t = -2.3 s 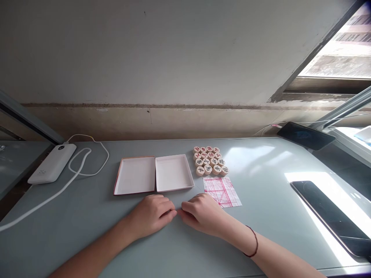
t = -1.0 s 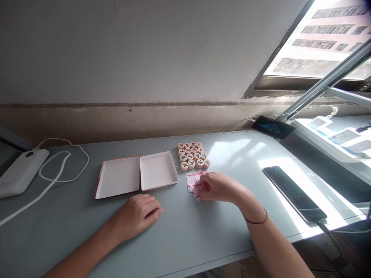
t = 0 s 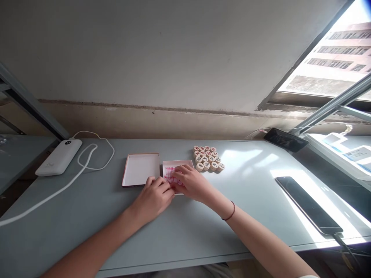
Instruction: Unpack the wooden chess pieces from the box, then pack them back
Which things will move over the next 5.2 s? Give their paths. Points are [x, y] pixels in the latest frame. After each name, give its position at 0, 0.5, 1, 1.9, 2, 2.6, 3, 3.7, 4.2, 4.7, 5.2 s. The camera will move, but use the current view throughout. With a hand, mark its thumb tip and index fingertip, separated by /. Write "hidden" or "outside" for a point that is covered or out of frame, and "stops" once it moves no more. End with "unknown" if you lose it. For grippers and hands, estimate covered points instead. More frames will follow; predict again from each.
folded paper chessboard with red lines: [175, 177] [186, 192] stops
white box tray: [179, 175] [182, 179] [188, 189] stops
round wooden chess piece, red character: [197, 148] [190, 152] [182, 157] [170, 178] [169, 178] hidden hidden hidden hidden hidden hidden
round wooden chess piece, red character: [202, 148] [202, 148] [202, 148] [202, 148] [202, 148] [199, 148] [198, 149] [198, 160] [180, 174] stops
left hand: [172, 193]/[172, 197] [171, 168]/[172, 167] [168, 167]/[171, 166] [171, 181]/[175, 171] [171, 181]/[175, 169] [174, 177]/[176, 172] [180, 174]/[179, 162] [179, 172]/[180, 173] [174, 178]/[176, 169] [173, 180]/[177, 171] [180, 177]/[180, 174]
right hand: [174, 183]/[173, 180] [195, 148]/[194, 146] [176, 157]/[175, 153] [176, 177]/[171, 178] [177, 176]/[173, 175] [200, 151]/[200, 153] [192, 150]/[190, 147] [192, 161]/[192, 160] [182, 176]/[180, 176] [183, 177]/[182, 176] [204, 148]/[204, 146]

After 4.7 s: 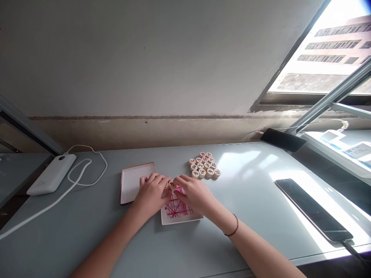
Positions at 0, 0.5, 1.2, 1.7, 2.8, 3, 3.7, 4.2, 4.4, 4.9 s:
round wooden chess piece, red character: [203, 154] [202, 153] [183, 181] [191, 175] [182, 185] [180, 186] stops
round wooden chess piece, red character: [209, 154] [209, 154] [209, 154] [209, 154] [209, 154] [209, 154] [210, 154] [212, 149] [201, 162] [206, 167]
left hand: [168, 190]/[172, 181] [174, 187]/[175, 184] [180, 187]/[183, 179] [176, 186]/[180, 181] [172, 193]/[179, 181] [171, 192]/[179, 182] [179, 188]/[184, 185] [179, 186]/[185, 173] [184, 182]/[188, 169] [187, 185]/[189, 188]
right hand: [177, 187]/[177, 186] [199, 155]/[200, 153] [178, 185]/[176, 180] [187, 174]/[186, 172] [183, 189]/[181, 190] [183, 188]/[180, 190] [206, 150]/[206, 147] [207, 148]/[209, 145] [195, 160]/[196, 157] [198, 166]/[198, 166]

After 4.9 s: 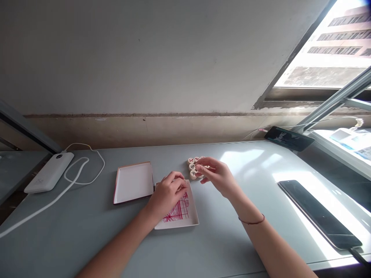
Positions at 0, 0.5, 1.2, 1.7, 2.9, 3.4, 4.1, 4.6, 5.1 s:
white box tray: [176, 205] [176, 205] [176, 205] [175, 207] [172, 192] stops
round wooden chess piece, red character: [203, 168] [189, 182] [182, 187] [172, 184] stops
round wooden chess piece, red character: [191, 161] [191, 161] [191, 161] [188, 162] [172, 184] [175, 178] [161, 185] [159, 183] hidden
left hand: [183, 186]/[186, 189] [181, 189]/[179, 183] [163, 190]/[165, 185] [161, 187]/[159, 178] [169, 190]/[173, 176] [162, 189]/[161, 192] [154, 189]/[161, 174] [156, 187]/[162, 177] [163, 188]/[166, 179]
right hand: [195, 167]/[195, 166] [188, 184]/[182, 179] [185, 176]/[187, 176] [189, 163]/[187, 160] [170, 188]/[170, 181] [173, 181]/[173, 178] [165, 188]/[161, 189] [164, 185]/[160, 186] [194, 161]/[194, 158]

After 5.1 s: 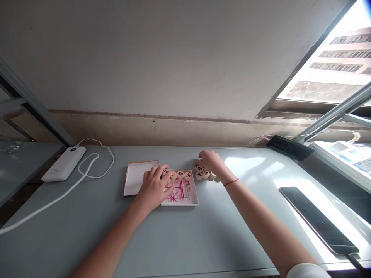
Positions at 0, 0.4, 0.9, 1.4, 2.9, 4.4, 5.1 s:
round wooden chess piece, red character: [201, 161] [195, 163] [194, 171] [178, 182] [174, 181] stops
round wooden chess piece, red character: [209, 161] [209, 161] [209, 161] [209, 161] [207, 160] [183, 183] [182, 180]
left hand: [171, 184]/[174, 176] [176, 183]/[177, 170] [174, 185]/[178, 187] [168, 184]/[172, 169] [171, 182]/[172, 166] [176, 187]/[180, 170] [177, 185]/[179, 171]
right hand: [199, 162]/[199, 160] [187, 163]/[187, 159] [188, 171]/[187, 168] [180, 184]/[176, 185] [205, 162]/[206, 158] [187, 186]/[181, 185] [212, 157]/[218, 159]

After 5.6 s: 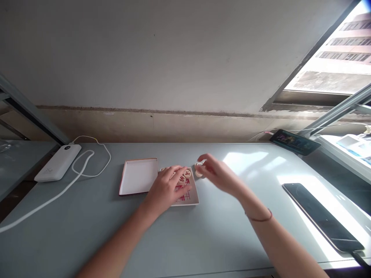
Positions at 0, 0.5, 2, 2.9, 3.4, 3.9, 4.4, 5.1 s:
round wooden chess piece, red character: [202, 166] [203, 170] [189, 177] stops
round wooden chess piece, black character: hidden hidden [200, 165] [180, 178] [183, 179] [182, 181] [168, 192] [166, 188]
left hand: [188, 184]/[189, 168] [190, 186]/[191, 189] [169, 179]/[170, 163] [172, 185]/[176, 181] [174, 192]/[176, 192] [170, 193]/[173, 188] [155, 183]/[165, 179] [158, 177]/[164, 178]
right hand: [199, 164]/[199, 163] [199, 173]/[201, 170] [197, 166]/[196, 166] [179, 178]/[178, 175] [182, 180]/[180, 179] [178, 185]/[176, 182] [173, 194]/[169, 197] [175, 191]/[171, 192]

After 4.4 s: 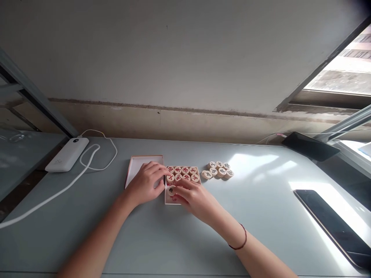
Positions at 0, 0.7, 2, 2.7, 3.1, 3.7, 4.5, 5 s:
round wooden chess piece, black character: [212, 164] [212, 164] [190, 178] [180, 185] [180, 185] hidden hidden hidden
round wooden chess piece, black character: [219, 164] [219, 164] [219, 164] [219, 164] [219, 164] [220, 163] [204, 170] [197, 185]
left hand: [159, 180]/[170, 177] [162, 175]/[168, 175] [179, 187]/[184, 181] [171, 188]/[176, 180] [171, 190]/[177, 180] [190, 179]/[196, 176] [188, 187]/[192, 188] [185, 189]/[188, 185]
right hand: [177, 193]/[173, 195] [179, 189]/[175, 190] [188, 177]/[186, 173] [182, 191]/[177, 190] [178, 189]/[176, 189] [218, 165]/[218, 170] [199, 167]/[198, 165] [196, 189]/[191, 183]

